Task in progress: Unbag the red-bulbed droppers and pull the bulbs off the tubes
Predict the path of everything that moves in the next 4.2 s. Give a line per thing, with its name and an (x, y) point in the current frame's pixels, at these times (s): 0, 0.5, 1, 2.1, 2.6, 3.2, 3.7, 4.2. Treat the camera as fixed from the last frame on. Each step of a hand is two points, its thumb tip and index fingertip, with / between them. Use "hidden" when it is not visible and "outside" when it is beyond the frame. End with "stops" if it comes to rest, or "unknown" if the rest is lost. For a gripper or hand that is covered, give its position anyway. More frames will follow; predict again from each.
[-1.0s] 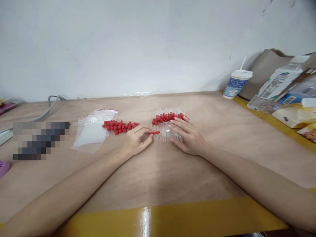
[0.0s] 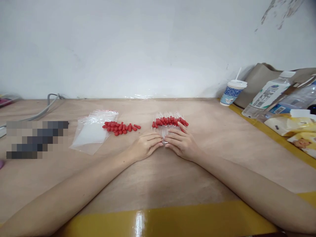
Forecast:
red rubber dropper bulb: (152, 135) (145, 131) (139, 127) (105, 118) hidden hidden hidden hidden
clear glass dropper tube: (166, 142) (164, 146) (178, 128) hidden hidden hidden hidden hidden
red rubber dropper bulb: hidden (153, 125) (153, 125) (153, 125) (153, 125) (153, 116) (158, 143) (161, 146)
clear glass dropper tube: hidden hidden hidden hidden hidden (157, 109) (171, 143) (167, 146)
left hand: (162, 144)/(165, 142) (159, 147)/(162, 146) (138, 127)/(139, 127) (117, 119)/(112, 121) (149, 126)/(146, 127) (153, 117)/(151, 120) (155, 145)/(155, 143) (164, 150)/(167, 142)
right hand: (167, 145)/(164, 142) (169, 147)/(166, 147) (183, 131)/(181, 129) (176, 136)/(178, 133) (176, 135)/(178, 136) (178, 133)/(177, 132) (172, 146)/(169, 131) (170, 146)/(167, 144)

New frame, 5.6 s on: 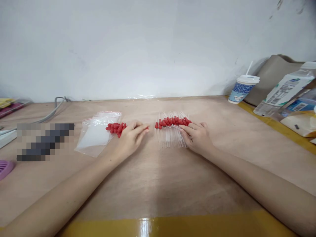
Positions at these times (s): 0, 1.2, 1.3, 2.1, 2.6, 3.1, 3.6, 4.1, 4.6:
red rubber dropper bulb: (147, 130) (99, 117) (99, 117) hidden hidden hidden hidden hidden hidden
red rubber dropper bulb: hidden hidden (161, 124) (161, 122) (152, 131) (157, 138) (159, 141) (162, 145) hidden
clear glass dropper tube: hidden hidden hidden hidden (160, 122) (172, 138) (169, 142) (166, 144) (165, 148)
left hand: (146, 130)/(149, 126) (114, 117)/(109, 121) (113, 116)/(108, 118) (163, 120)/(158, 123) (152, 133)/(151, 133) (153, 140)/(154, 139) (157, 144)/(159, 138) (163, 147)/(166, 143) (161, 150)/(164, 148)
right hand: (183, 129)/(180, 127) (179, 157)/(175, 137) (181, 162)/(175, 138) (186, 131)/(182, 133) (182, 135)/(180, 126) (177, 142)/(183, 126) (171, 143)/(170, 142) (167, 146)/(167, 145) (169, 150)/(169, 150)

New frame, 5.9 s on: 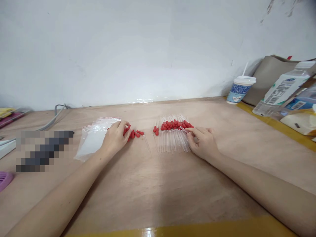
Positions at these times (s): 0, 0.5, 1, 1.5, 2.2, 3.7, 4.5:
clear glass dropper tube: (157, 121) (157, 121) (157, 121) (157, 122) (157, 118) (167, 150) (166, 155)
left hand: (130, 129)/(129, 127) (133, 131)/(130, 132) (134, 131)/(132, 132) (155, 127)/(150, 131) (153, 125)/(150, 130) (164, 153)/(167, 148) (161, 156)/(163, 154)
right hand: (190, 134)/(186, 131) (188, 135)/(185, 134) (180, 146)/(181, 135) (185, 156)/(180, 129) (180, 148)/(179, 130) (167, 153)/(166, 148) (172, 156)/(169, 156)

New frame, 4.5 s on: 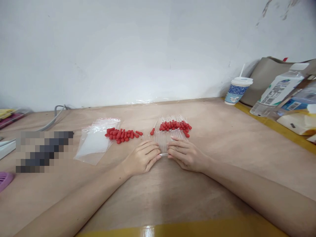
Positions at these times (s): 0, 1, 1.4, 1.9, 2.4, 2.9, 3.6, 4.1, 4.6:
red rubber dropper bulb: (152, 132) (152, 132) (152, 132) (154, 132) (149, 134) (158, 149) (164, 152) (162, 154) (160, 156)
clear glass dropper tube: (156, 124) (156, 124) (156, 124) (157, 124) (157, 124) (170, 148) (167, 152) (167, 155) (167, 156)
clear glass dropper tube: (164, 155) (184, 135) hidden hidden hidden hidden hidden hidden hidden
left hand: (159, 156)/(162, 154) (133, 129)/(132, 125) (141, 133)/(136, 133) (151, 132)/(147, 133) (147, 134)/(144, 136) (154, 151)/(153, 149) (162, 154)/(166, 150) (161, 157)/(165, 154) (159, 158)/(163, 156)
right hand: (170, 156)/(167, 156) (186, 138)/(184, 136) (182, 138)/(183, 137) (183, 135)/(184, 135) (182, 135)/(182, 134) (172, 150)/(169, 145) (167, 153)/(165, 150) (169, 157)/(169, 158) (172, 158)/(170, 157)

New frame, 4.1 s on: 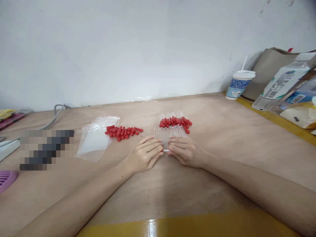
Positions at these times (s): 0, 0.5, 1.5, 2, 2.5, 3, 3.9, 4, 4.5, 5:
red rubber dropper bulb: (161, 150) (159, 151) (145, 141) (141, 138) (132, 125) hidden hidden hidden hidden hidden
clear glass dropper tube: (166, 151) (167, 152) (170, 138) (180, 135) (186, 128) (187, 130) hidden hidden hidden hidden
red rubber dropper bulb: hidden hidden hidden hidden hidden (161, 124) (161, 123) (153, 120) (155, 137) (158, 143)
clear glass dropper tube: hidden hidden hidden hidden hidden hidden hidden (160, 115) (166, 132) (169, 143)
left hand: (161, 153)/(165, 151) (159, 155)/(163, 152) (154, 150)/(147, 145) (143, 138)/(142, 144) (132, 126)/(133, 119) (145, 131)/(138, 130) (163, 118)/(160, 123) (160, 117)/(157, 123) (152, 140)/(153, 138) (159, 147)/(161, 137)
right hand: (169, 153)/(170, 154) (172, 154)/(170, 153) (166, 140)/(168, 136) (176, 133)/(178, 131) (186, 124)/(185, 123) (188, 124)/(185, 125) (188, 123)/(186, 125) (188, 124)/(186, 125) (177, 143)/(174, 128) (172, 143)/(170, 142)

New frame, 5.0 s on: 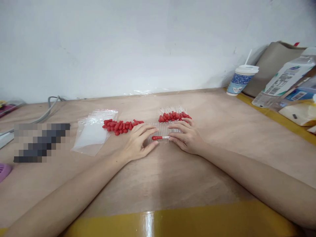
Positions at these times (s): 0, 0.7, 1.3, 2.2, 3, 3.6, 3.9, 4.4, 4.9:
red rubber dropper bulb: (157, 138) (157, 143) (158, 146) (127, 118) hidden hidden hidden hidden hidden
clear glass dropper tube: (167, 138) (163, 146) (164, 146) (177, 127) (172, 133) hidden hidden hidden hidden
red-bulbed glass dropper: hidden hidden hidden hidden (160, 117) (160, 117) (160, 117) (156, 111) (162, 138)
left hand: (157, 142)/(160, 132) (159, 148)/(162, 146) (158, 148)/(160, 146) (129, 119)/(131, 115) (134, 125)/(136, 122) (142, 130)/(142, 123) (161, 122)/(156, 119) (153, 116)/(151, 117) (149, 140)/(151, 137)
right hand: (170, 138)/(169, 137) (166, 148)/(165, 149) (169, 148)/(167, 147) (178, 128)/(174, 124) (167, 132)/(168, 130) (172, 135)/(175, 130) (176, 131)/(176, 129) (177, 129)/(177, 127) (171, 140)/(169, 135)

